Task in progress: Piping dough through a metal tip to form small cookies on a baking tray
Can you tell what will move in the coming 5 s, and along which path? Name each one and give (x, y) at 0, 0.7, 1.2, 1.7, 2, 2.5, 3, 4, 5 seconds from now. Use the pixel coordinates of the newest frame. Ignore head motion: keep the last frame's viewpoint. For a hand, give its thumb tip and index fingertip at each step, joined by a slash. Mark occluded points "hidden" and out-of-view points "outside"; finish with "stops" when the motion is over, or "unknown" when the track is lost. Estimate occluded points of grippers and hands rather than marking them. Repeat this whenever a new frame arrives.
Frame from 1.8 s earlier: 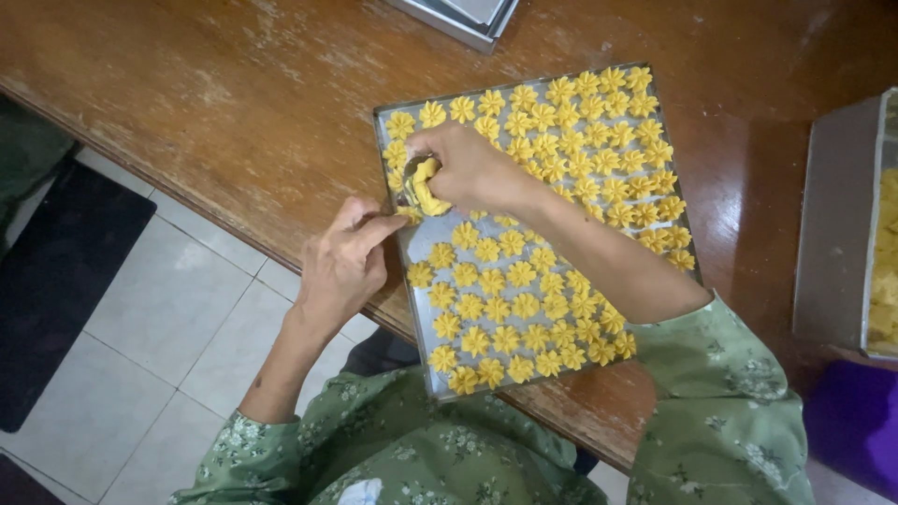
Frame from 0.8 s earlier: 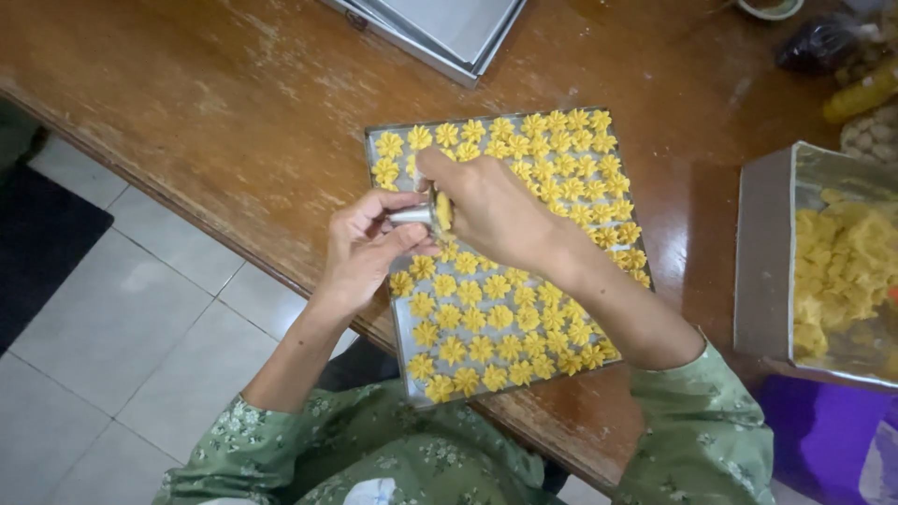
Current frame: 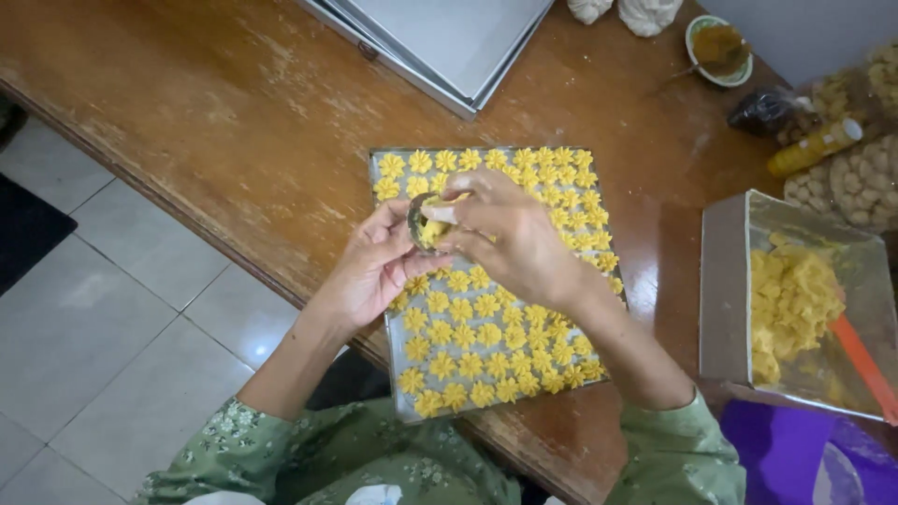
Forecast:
metal piping tip filled with yellow dough: (432, 223) (467, 248) (498, 250) (524, 258) (500, 247) (482, 226) (488, 237) (461, 222) (497, 235)
left hand: (414, 230)/(425, 206) (465, 262)/(470, 224) (504, 258)/(504, 224) (532, 269)/(551, 230) (506, 252)/(511, 234) (488, 229)/(490, 210) (491, 238)/(490, 213) (442, 215)/(459, 202) (477, 230)/(494, 215)
right hand: (440, 247)/(432, 223) (481, 260)/(483, 227) (521, 253)/(523, 247) (527, 272)/(534, 264) (843, 426)/(855, 420) (809, 472)/(815, 464) (805, 492)/(797, 487) (746, 367)/(756, 376) (801, 323)/(824, 289)

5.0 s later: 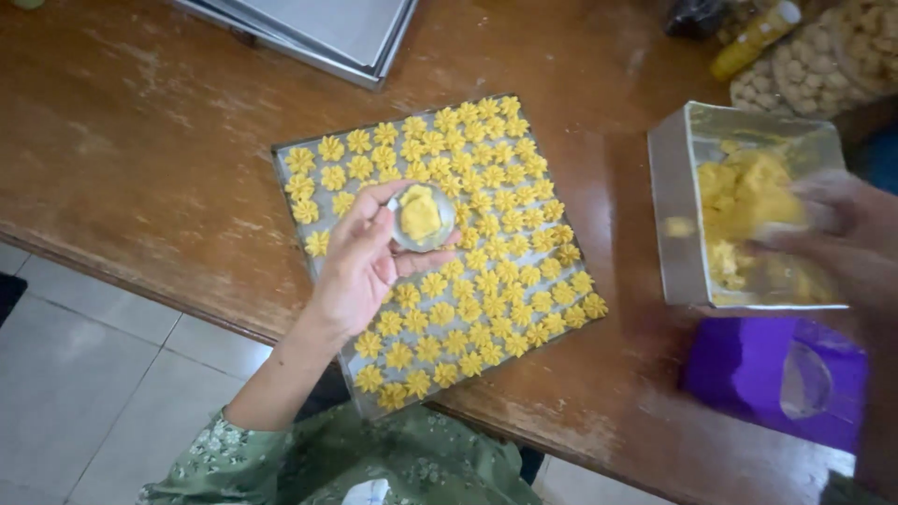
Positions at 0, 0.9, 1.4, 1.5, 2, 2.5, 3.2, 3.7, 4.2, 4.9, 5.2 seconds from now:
metal piping tip filled with yellow dough: (420, 217) (447, 225) (426, 221) (421, 223) (409, 241) (380, 213) (198, 176) (209, 180) (333, 190) (335, 229) (316, 237)
small scrap of yellow dough: (679, 226) (594, 220) (596, 227) (599, 217) hidden hidden hidden hidden hidden hidden hidden
left hand: (393, 218)/(413, 196) (429, 226)/(445, 196) (414, 226)/(424, 194) (409, 228)/(418, 193) (409, 270)/(411, 208) (379, 224)/(375, 170) (178, 189)/(182, 143) (193, 192)/(193, 147) (320, 199)/(329, 166) (323, 265)/(318, 240) (287, 254)/(301, 225)
right hand: (757, 238)/(777, 197) (611, 221)/(602, 207) (600, 231)/(605, 226) (605, 222)/(597, 218) (435, 261)/(425, 200) (400, 237)/(397, 199) (409, 257)/(373, 273) (401, 239)/(358, 256) (335, 212)/(313, 155) (335, 241)/(317, 228) (331, 250)/(309, 212)

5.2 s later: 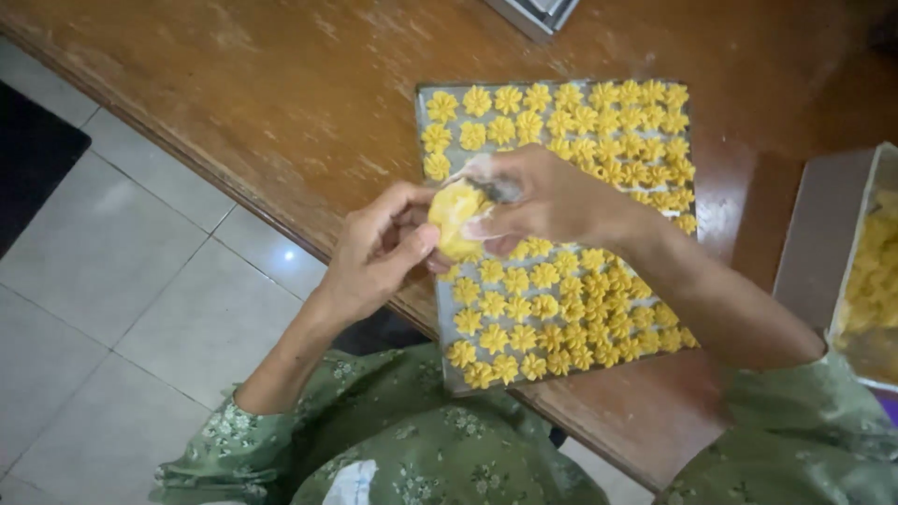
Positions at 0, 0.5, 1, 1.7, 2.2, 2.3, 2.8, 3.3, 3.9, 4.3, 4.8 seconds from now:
metal piping tip filled with yellow dough: (462, 215) (490, 254) (480, 237) (472, 239) (472, 240) (472, 241) (480, 233) (482, 230) (481, 228) (483, 225) (499, 214)
left hand: (436, 230)/(450, 198) (476, 351)/(462, 259) (469, 340)/(446, 240) (460, 344)/(447, 247) (463, 344)/(445, 253) (465, 347)/(450, 249) (478, 357)/(453, 253) (486, 356)/(452, 242) (471, 336)/(439, 239) stops
right hand: (477, 234)/(452, 180) (498, 257)/(466, 253) (505, 222)/(452, 241) (450, 237)/(447, 241) (442, 241)/(448, 241) (446, 230)/(452, 239) (453, 257)/(452, 232) (465, 242)/(452, 222) (522, 218)/(456, 221) (502, 211)/(454, 218) (540, 219)/(466, 203)

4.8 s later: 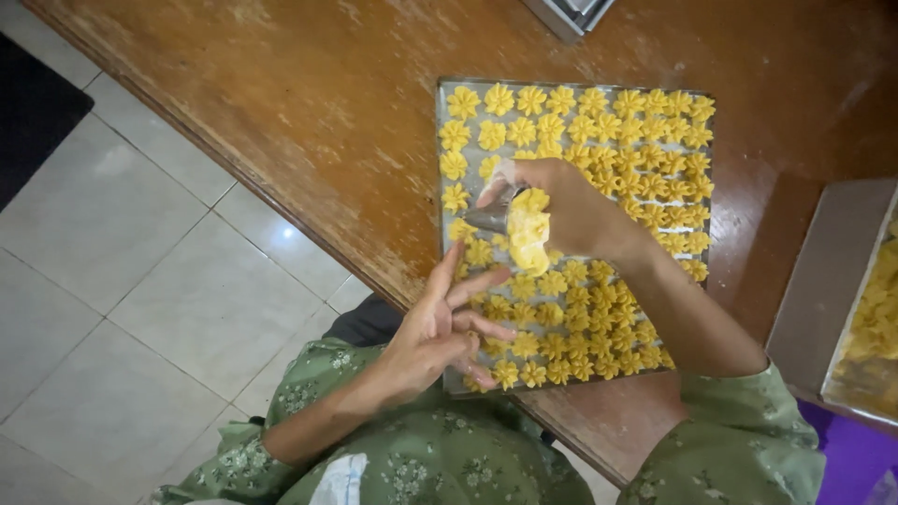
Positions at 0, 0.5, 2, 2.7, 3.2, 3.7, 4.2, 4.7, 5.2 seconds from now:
metal piping tip filled with yellow dough: (516, 220) (508, 225) (589, 227) (597, 224) (456, 140) (379, 166) (403, 177) (476, 186) (496, 194)
square baking tray of flower cookies: (572, 236) (572, 236) (572, 236) (572, 236) (554, 242) (541, 240) (526, 227) (536, 243) (536, 243)
left hand: (478, 338)/(457, 238) (485, 366)/(509, 339) (584, 191)/(593, 196) (602, 171)/(624, 186) (445, 83)/(489, 85) (356, 123)/(400, 119) (380, 129)/(427, 133) (453, 134)/(497, 132) (491, 152)/(515, 143)
right hand: (558, 228)/(484, 206) (501, 228)/(483, 203) (623, 249)/(616, 237) (666, 269)/(682, 236) (726, 286)/(744, 271) (704, 311)/(709, 292) (751, 196)/(762, 162) (661, 172)/(686, 141) (506, 205)/(517, 180)

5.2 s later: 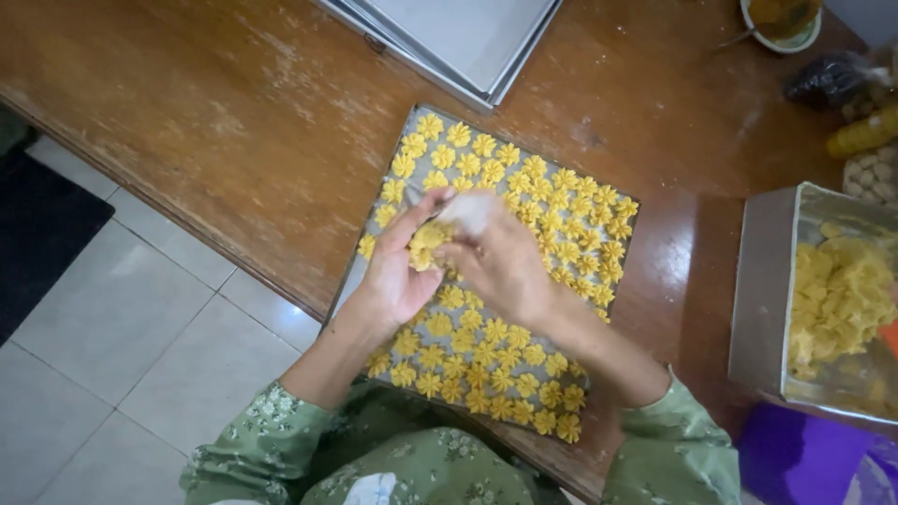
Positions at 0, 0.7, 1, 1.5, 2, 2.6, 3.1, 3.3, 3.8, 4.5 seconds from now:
metal piping tip filled with yellow dough: (431, 236) (430, 190) (430, 185) (419, 194) (419, 193) (424, 194) (426, 184) (421, 188) stops
left hand: (428, 203)/(448, 194) (418, 202)/(412, 166) (402, 175)/(418, 147) (402, 181)/(415, 153) (407, 188)/(413, 156) (410, 192)/(411, 151) (428, 180)/(427, 141) (418, 188)/(421, 153) (414, 195)/(425, 163) (421, 197)/(425, 158)
right hand: (432, 242)/(437, 220) (438, 219)/(423, 182) (425, 190)/(424, 171) (419, 197)/(421, 187) (431, 189)/(421, 185) (441, 234)/(411, 173) (431, 195)/(426, 187) (432, 197)/(427, 199) (433, 194)/(425, 197) (429, 192)/(412, 185)

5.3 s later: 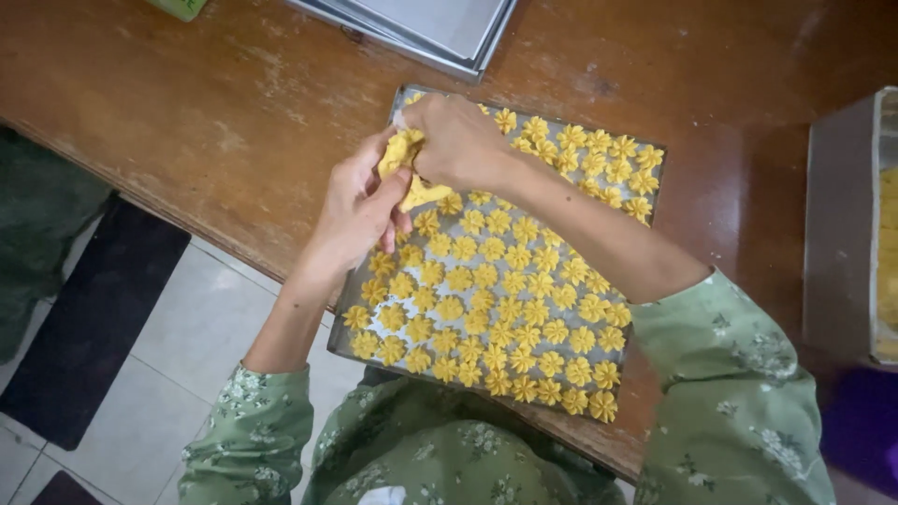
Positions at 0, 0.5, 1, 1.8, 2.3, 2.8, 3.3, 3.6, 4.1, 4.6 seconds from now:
metal piping tip filled with yellow dough: (407, 161) (502, 240) (520, 253) (486, 239) (359, 218) (331, 226) (323, 229) (321, 230) (344, 215) (399, 212)
yellow flower-shaped cookie: hidden (448, 204) (448, 204) (448, 204) (448, 204) (448, 204) (433, 203) (422, 203) (401, 202) (407, 215)
left hand: (406, 173)/(402, 125) (475, 224)/(511, 213) (513, 236)/(527, 225) (488, 214)/(503, 218) (330, 191)/(364, 184) (302, 203)/(330, 189) (296, 204)/(322, 188) (294, 205)/(322, 188) (314, 192)/(342, 174) (380, 179)/(406, 168)
right hand: (425, 166)/(404, 159) (509, 240)/(498, 220) (564, 261)/(536, 237) (497, 288)/(476, 274) (559, 216)/(552, 204) (458, 210)/(475, 208) (453, 221)/(451, 225) (441, 225)/(443, 229) (400, 209)/(396, 186) (403, 218)/(363, 183)

